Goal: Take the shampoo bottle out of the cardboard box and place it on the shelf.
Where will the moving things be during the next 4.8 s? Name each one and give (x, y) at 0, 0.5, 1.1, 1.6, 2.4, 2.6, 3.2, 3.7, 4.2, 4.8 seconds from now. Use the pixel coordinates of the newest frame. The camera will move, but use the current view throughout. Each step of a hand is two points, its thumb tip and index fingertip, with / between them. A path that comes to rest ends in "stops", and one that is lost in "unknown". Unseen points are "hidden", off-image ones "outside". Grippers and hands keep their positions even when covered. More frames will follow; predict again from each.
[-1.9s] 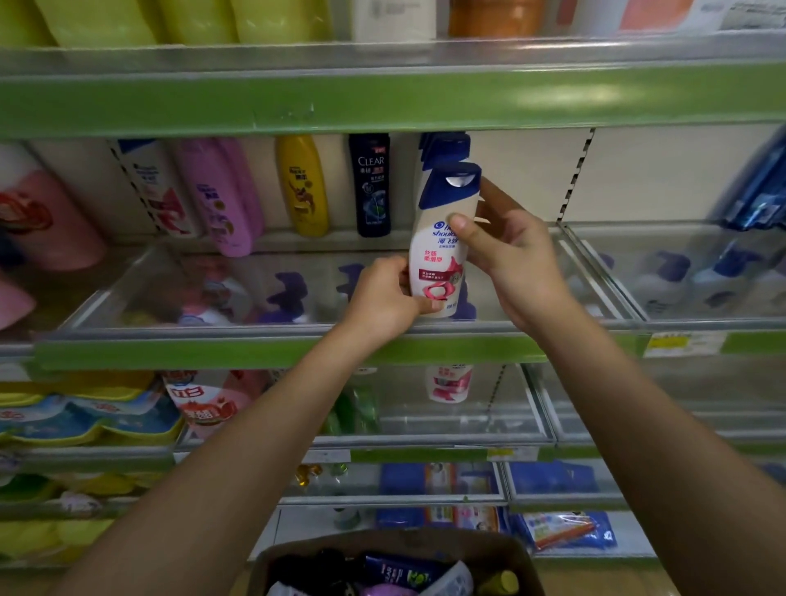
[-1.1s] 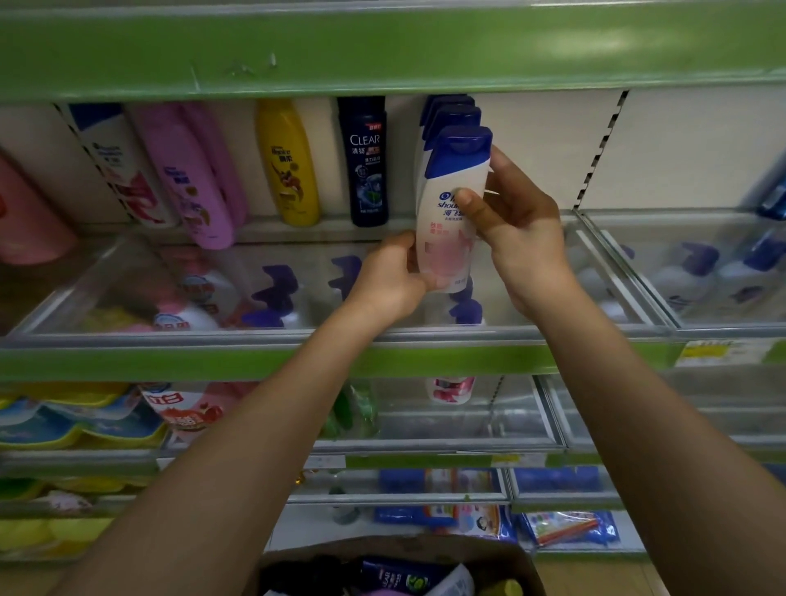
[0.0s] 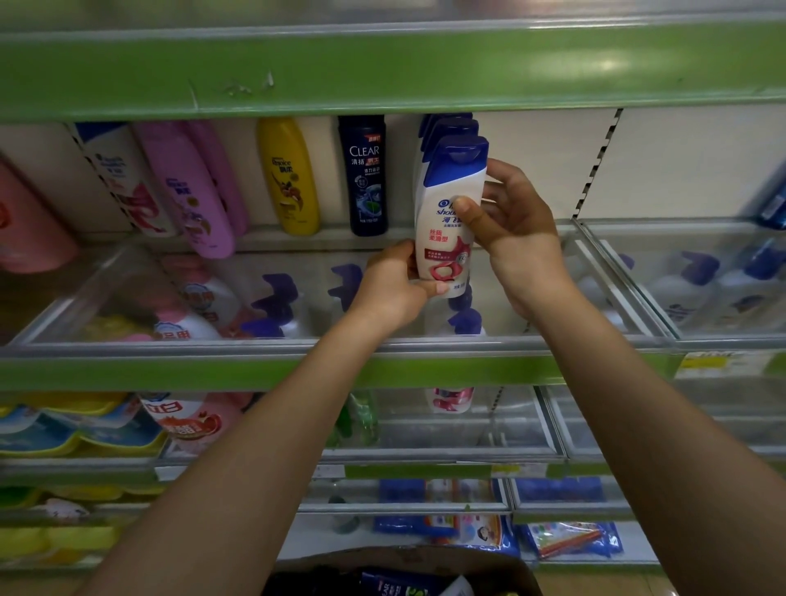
left hand: (450, 281)/(435, 253) (441, 284)/(415, 254) (330, 486)/(325, 461) outside outside outside outside outside outside outside
right hand: (453, 202)/(470, 169) (476, 214)/(488, 193) (418, 415)/(427, 386) outside outside outside outside outside outside outside

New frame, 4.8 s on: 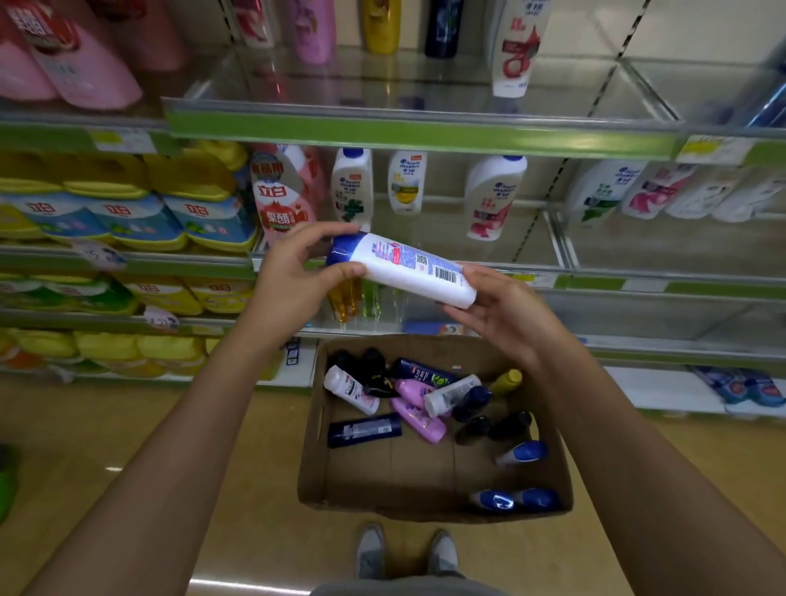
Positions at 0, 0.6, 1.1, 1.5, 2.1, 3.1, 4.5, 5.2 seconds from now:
white Head & Shoulders bottle with pink swirl label: (403, 267) (432, 229) (442, 197) (458, 168) (459, 126) (432, 131) outside outside
left hand: (361, 267)/(360, 228) (450, 159)/(439, 121) (483, 93)/(460, 67) (472, 73)/(468, 98) (472, 37)/(475, 59) (420, 231)/(425, 201) (218, 68)/(214, 48) (240, 57)/(239, 45)
right hand: (462, 275)/(450, 270) (430, 310)/(415, 273) (442, 302)/(412, 269) (456, 273)/(423, 245) (456, 253)/(430, 209) (451, 65)/(447, 36) outside outside

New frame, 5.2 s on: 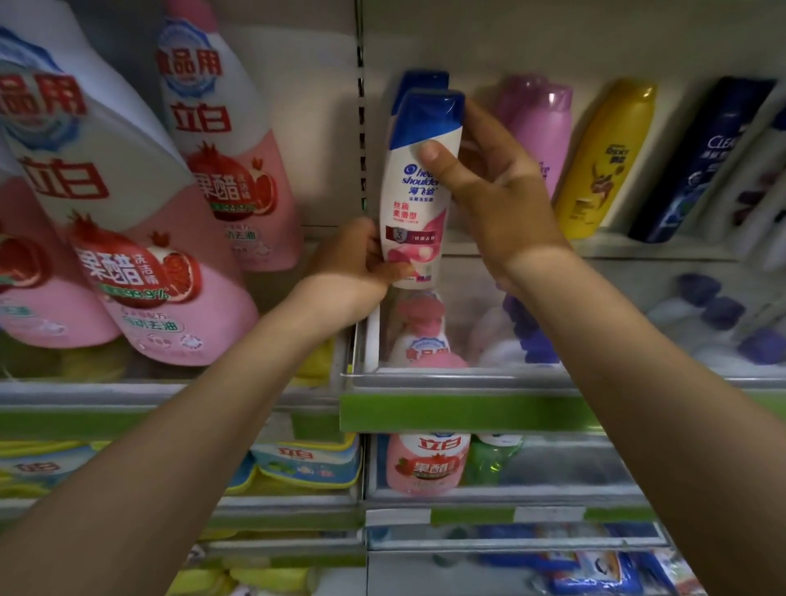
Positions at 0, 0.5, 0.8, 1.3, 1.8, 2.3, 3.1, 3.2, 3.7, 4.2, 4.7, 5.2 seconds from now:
white Head & Shoulders bottle with pink swirl label: (419, 190) (418, 172) (419, 167) (418, 167) (419, 168) (422, 171) (422, 171) (422, 171) (422, 168) (416, 190) stops
left hand: (418, 267)/(408, 246) (415, 238)/(411, 221) (415, 231)/(412, 214) (417, 231)/(416, 211) (418, 229)/(413, 211) (423, 250)/(408, 229) (408, 240)/(373, 214) (412, 236)/(377, 210) (431, 224)/(407, 216) (432, 228)/(391, 219) (560, 331)/(509, 299) outside
right hand: (427, 154)/(439, 113) (425, 146)/(443, 107) (425, 134)/(445, 97) (425, 134)/(449, 97) (421, 129)/(442, 98) (435, 160)/(486, 99) (441, 142)/(465, 99) (438, 136)/(465, 89) (443, 137)/(455, 83) (439, 150)/(480, 82) (615, 290)/(640, 221) outside

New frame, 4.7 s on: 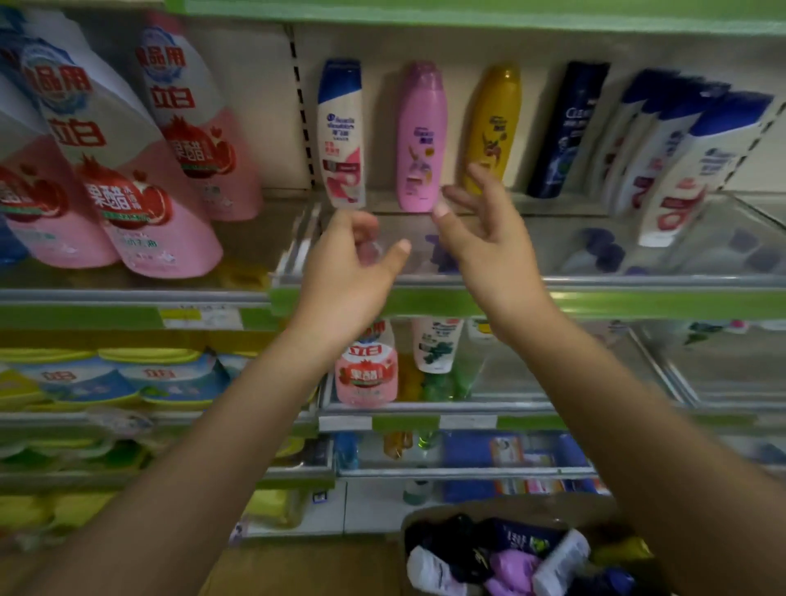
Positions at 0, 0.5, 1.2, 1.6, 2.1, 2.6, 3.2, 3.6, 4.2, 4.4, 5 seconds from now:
dark blue Clear shampoo bottle: hidden outside outside outside outside outside outside (611, 572) (679, 555) (710, 556) (735, 564)
left hand: (406, 235)/(380, 218) (549, 517)/(530, 503) outside outside outside outside (508, 531)/(491, 517) (561, 461)/(520, 434) (649, 409)/(627, 402) (718, 401)/(658, 390) (782, 416)/(671, 379)
right hand: (434, 203)/(461, 161) (572, 473)/(565, 433) outside outside outside outside outside outside outside/(617, 562) outside/(610, 570) outside/(617, 578)

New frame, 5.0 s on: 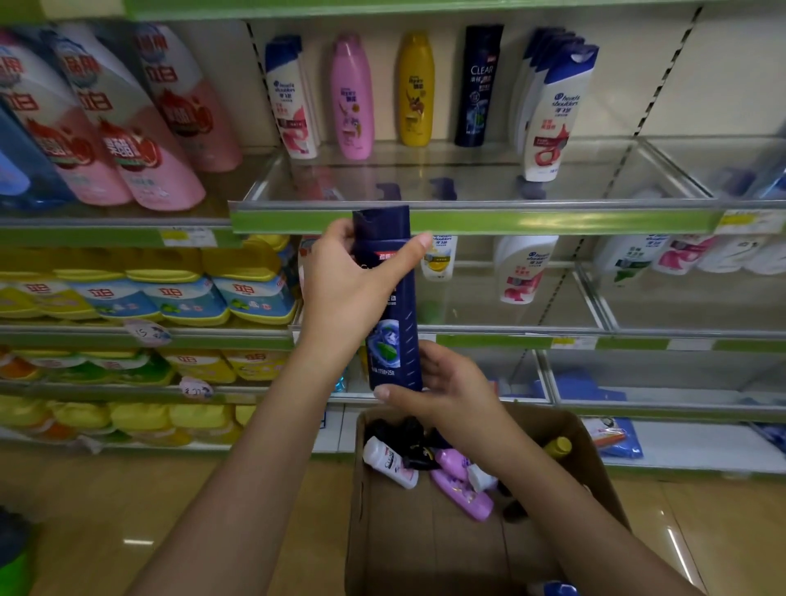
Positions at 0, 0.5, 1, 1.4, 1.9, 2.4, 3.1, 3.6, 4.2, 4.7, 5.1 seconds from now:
dark blue Clear shampoo bottle: (389, 301) (426, 266) (423, 266) (432, 231) (471, 134) (474, 122) (477, 101) (477, 100) (479, 109) stops
left hand: (428, 232)/(392, 222) (430, 175)/(427, 186) (428, 168)/(422, 184) (442, 161)/(440, 150) (482, 82)/(476, 70) (482, 78)/(475, 69) (493, 58)/(467, 53) (493, 61)/(469, 57) (464, 128)/(444, 118) (438, 250)/(438, 237) (396, 422)/(399, 413)
right hand: (378, 395)/(381, 347) (424, 368)/(411, 325) (421, 361)/(417, 310) (430, 328)/(435, 280) (462, 214)/(472, 184) (466, 180)/(478, 157) (474, 160)/(487, 139) (472, 156)/(489, 137) (465, 170)/(491, 144) (455, 232)/(463, 207) (455, 394)/(453, 379)

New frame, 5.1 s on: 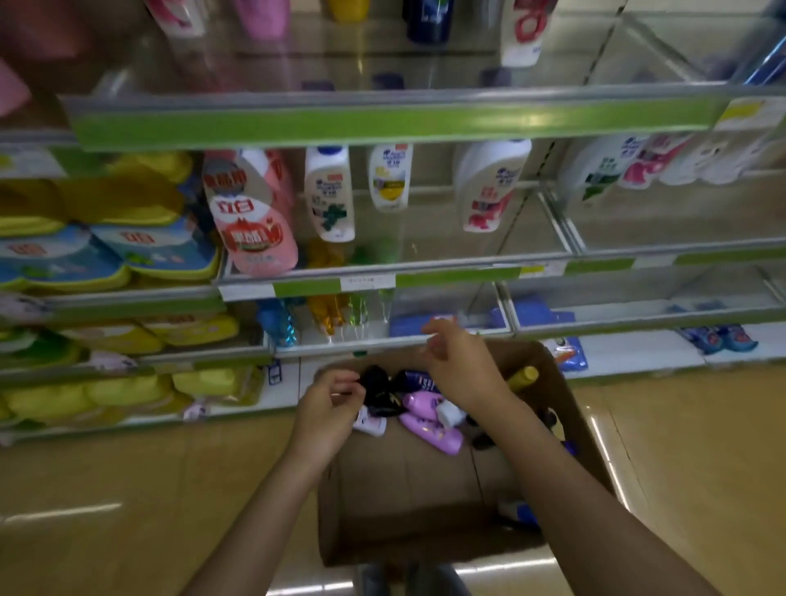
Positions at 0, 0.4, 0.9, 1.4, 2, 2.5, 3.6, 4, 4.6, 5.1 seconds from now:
white Clear shampoo bottle with pink label: (451, 413) (451, 413) (451, 413) (467, 413) (433, 410) (400, 388) (417, 258) (415, 238) (405, 215) (394, 201)
left hand: (360, 389)/(363, 377) (361, 454)/(364, 444) (404, 446)/(405, 441) (405, 438)/(409, 430) (397, 417)/(402, 417) (359, 337)/(365, 342) (438, 326)/(388, 303) (444, 300)/(393, 278) (391, 279)/(410, 264) (385, 282)/(400, 252)
right hand: (427, 348)/(423, 331) (432, 411)/(432, 413) (445, 409)/(452, 422) (436, 398)/(445, 416) (440, 403)/(437, 410) (444, 371)/(424, 383) (431, 171)/(420, 197) (428, 113)/(414, 145) (423, 58)/(414, 71) (399, 12)/(406, 22)

